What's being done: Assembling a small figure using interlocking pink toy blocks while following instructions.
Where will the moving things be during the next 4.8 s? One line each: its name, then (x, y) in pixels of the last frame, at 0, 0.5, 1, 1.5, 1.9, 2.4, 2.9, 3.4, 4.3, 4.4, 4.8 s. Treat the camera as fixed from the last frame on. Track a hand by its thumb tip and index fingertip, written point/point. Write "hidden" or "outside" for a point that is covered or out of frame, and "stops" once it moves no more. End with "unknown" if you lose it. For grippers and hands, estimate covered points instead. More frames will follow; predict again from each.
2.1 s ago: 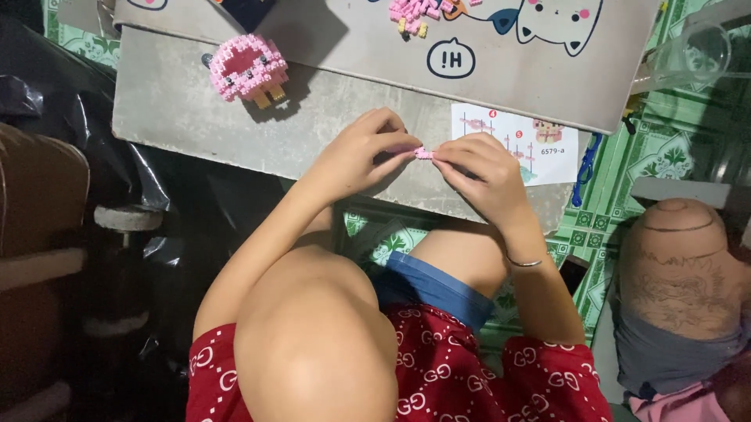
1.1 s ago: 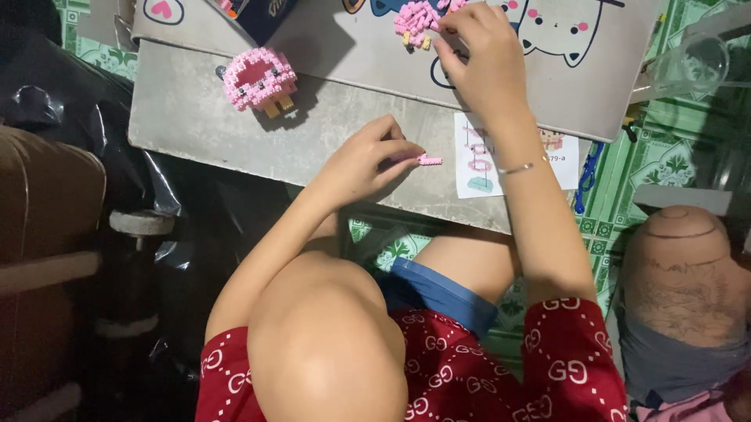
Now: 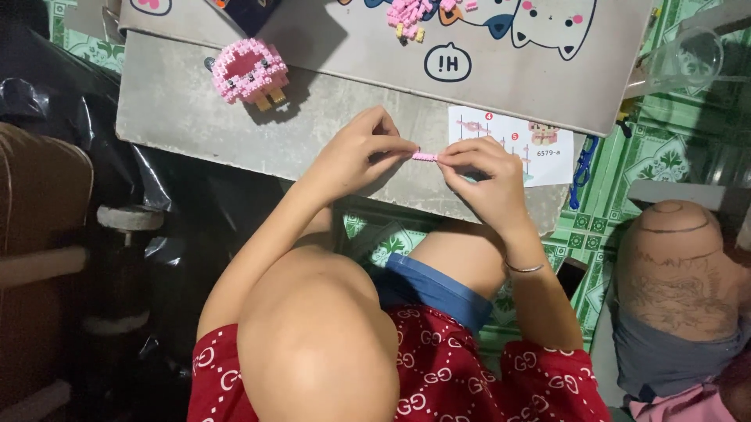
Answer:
pink block strip assembly: (424, 156) (423, 156) (424, 147) (414, 146) (407, 150) (408, 157) (409, 159) (418, 162) stops
long pink block: (439, 157) (439, 158) (439, 141) (421, 129) (404, 129) (407, 136) hidden hidden hidden hidden hidden
small pink block: hidden hidden hidden hidden (461, 11) (472, 23) (482, 34) (492, 44) (490, 45) (490, 47) (471, 107)
left hand: (407, 155)/(412, 150) (408, 154)/(411, 150) (411, 154)/(413, 141) (394, 165)/(418, 161) (399, 164)/(419, 153) (389, 146)/(412, 126) (404, 155)/(411, 134) (404, 155)/(409, 148) (409, 154)/(414, 147) (410, 154)/(417, 149) (407, 158)/(409, 153)
right hand: (441, 166)/(440, 161) (440, 165)/(439, 162) (452, 131)/(451, 127) (447, 9)/(450, 11) (471, 3)/(473, 11) (544, 10)/(543, 8) (533, 22)/(535, 10) (498, 39)/(493, 31) (490, 49)/(488, 38) (491, 47)/(490, 41) (472, 109)/(473, 103)

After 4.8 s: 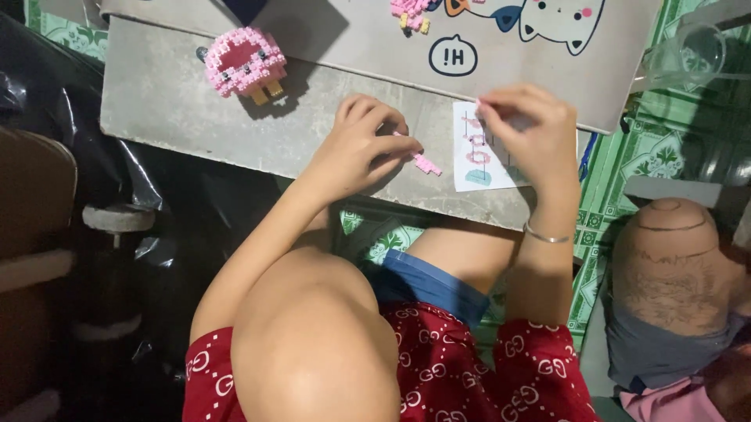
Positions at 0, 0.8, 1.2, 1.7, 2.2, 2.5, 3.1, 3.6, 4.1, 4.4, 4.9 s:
pink block strip assembly: (420, 159) (414, 165) (417, 159) (417, 159) (413, 166) (414, 151) (414, 136) stops
small pink block: (479, 103) (493, 121) (514, 111) (522, 142) (523, 163) (534, 160) (485, 168) (432, 163) (423, 160) stops
left hand: (412, 155)/(414, 150) (409, 157)/(411, 152) (411, 161)/(409, 147) (411, 163)/(408, 147) (415, 177)/(411, 151) (417, 163)/(416, 153) stops
right hand: (480, 106)/(481, 100) (494, 124)/(497, 115) (517, 114)/(522, 106) (515, 147)/(518, 141) (520, 167)/(527, 163) (528, 166)/(539, 158) (486, 176)/(489, 161) (437, 169)/(434, 157) (428, 167)/(424, 156) stops

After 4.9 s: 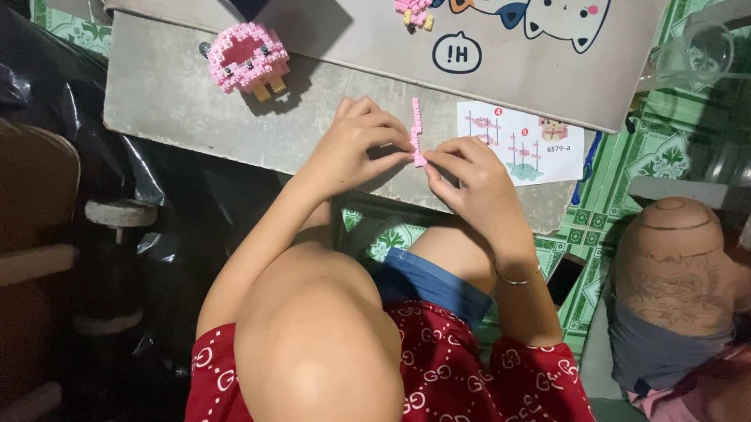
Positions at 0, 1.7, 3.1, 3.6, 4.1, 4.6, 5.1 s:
pink block strip assembly: (417, 134) (404, 128) (408, 124) (398, 124) (389, 144) (399, 148) (398, 147)
long pink block: (415, 111) (396, 108) (405, 102) (395, 103) hidden hidden hidden
left hand: (412, 159)/(408, 152) (403, 154)/(415, 149) (413, 157)/(413, 143) (405, 151)/(403, 141) (391, 148)/(389, 141) (404, 148)/(398, 146) (400, 148)/(399, 147)
right hand: (426, 164)/(421, 156) (487, 18)/(496, 5) (476, 87)/(479, 93) unknown

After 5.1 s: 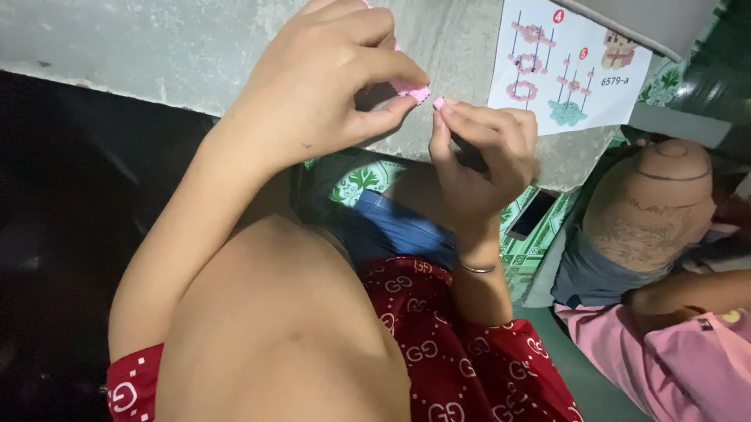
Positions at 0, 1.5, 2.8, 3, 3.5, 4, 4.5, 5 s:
pink block strip assembly: (411, 89) (410, 88) (409, 88) (408, 88) (408, 87) (408, 87) (401, 74) (394, 57)
left hand: (414, 91)/(411, 88) (413, 90)/(414, 85) (418, 91)/(416, 90) (418, 91)/(416, 90) (418, 88)/(415, 91) (419, 90)/(415, 91) (412, 97)/(439, 49) outside/(327, 34)

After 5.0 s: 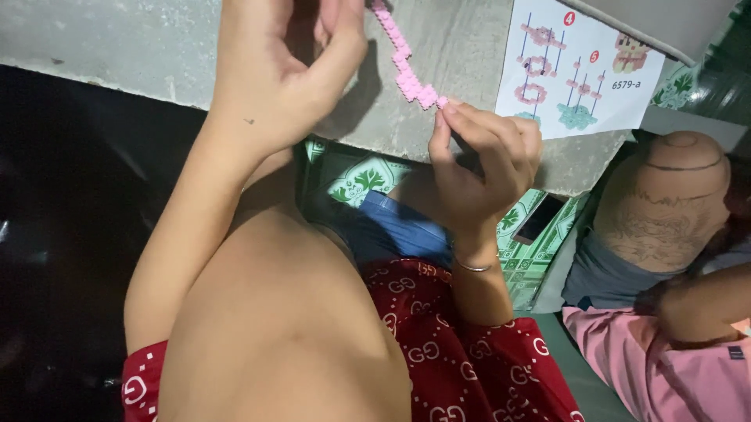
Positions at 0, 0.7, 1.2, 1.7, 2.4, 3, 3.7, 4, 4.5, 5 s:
left hand: outside/(335, 35) (363, 12)/(379, 26) (370, 34)/(391, 49) (378, 44)/(396, 53) (372, 33)/(387, 18) (351, 27)/(346, 18) (357, 26)/(387, 6) (356, 41)/(397, 12) (419, 85)/(411, 79) (419, 87)/(412, 81)

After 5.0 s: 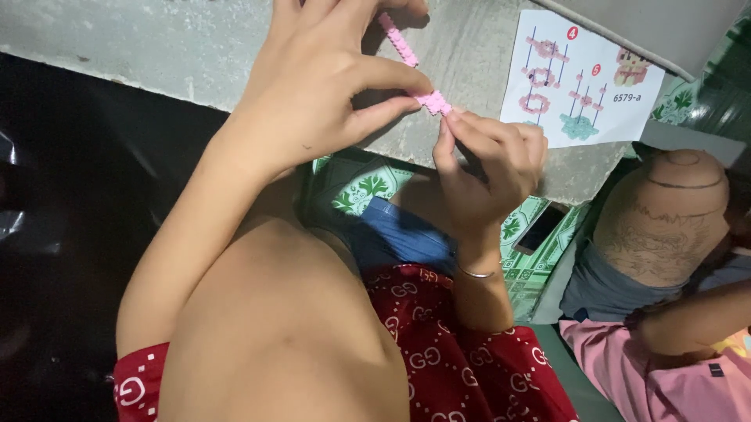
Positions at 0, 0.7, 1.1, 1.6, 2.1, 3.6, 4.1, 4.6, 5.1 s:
pink block strip assembly: (414, 68) (416, 67) (415, 74) (413, 66) (417, 95) (419, 126) (420, 123) (422, 124) (413, 112)
long pink block: (395, 36) (397, 36) (399, 31) (402, 25) hidden (393, 113) (394, 110) (396, 111) (400, 102)
left hand: (426, 95)/(419, 89) (425, 96)/(420, 91) (426, 106)/(421, 67) (368, 43)/(383, 25) (396, 65)/(399, 62) (415, 125)/(407, 117) (419, 120)/(409, 116) (418, 126)/(405, 118) (426, 117)/(415, 108)
right hand: (448, 115)/(448, 123) (447, 114)/(448, 126) (448, 120)/(457, 110) (447, 119)/(459, 106) (417, 117)/(450, 92) (413, 126)/(421, 120) (415, 126)/(425, 121) (417, 128)/(426, 123) (425, 117)/(432, 93)

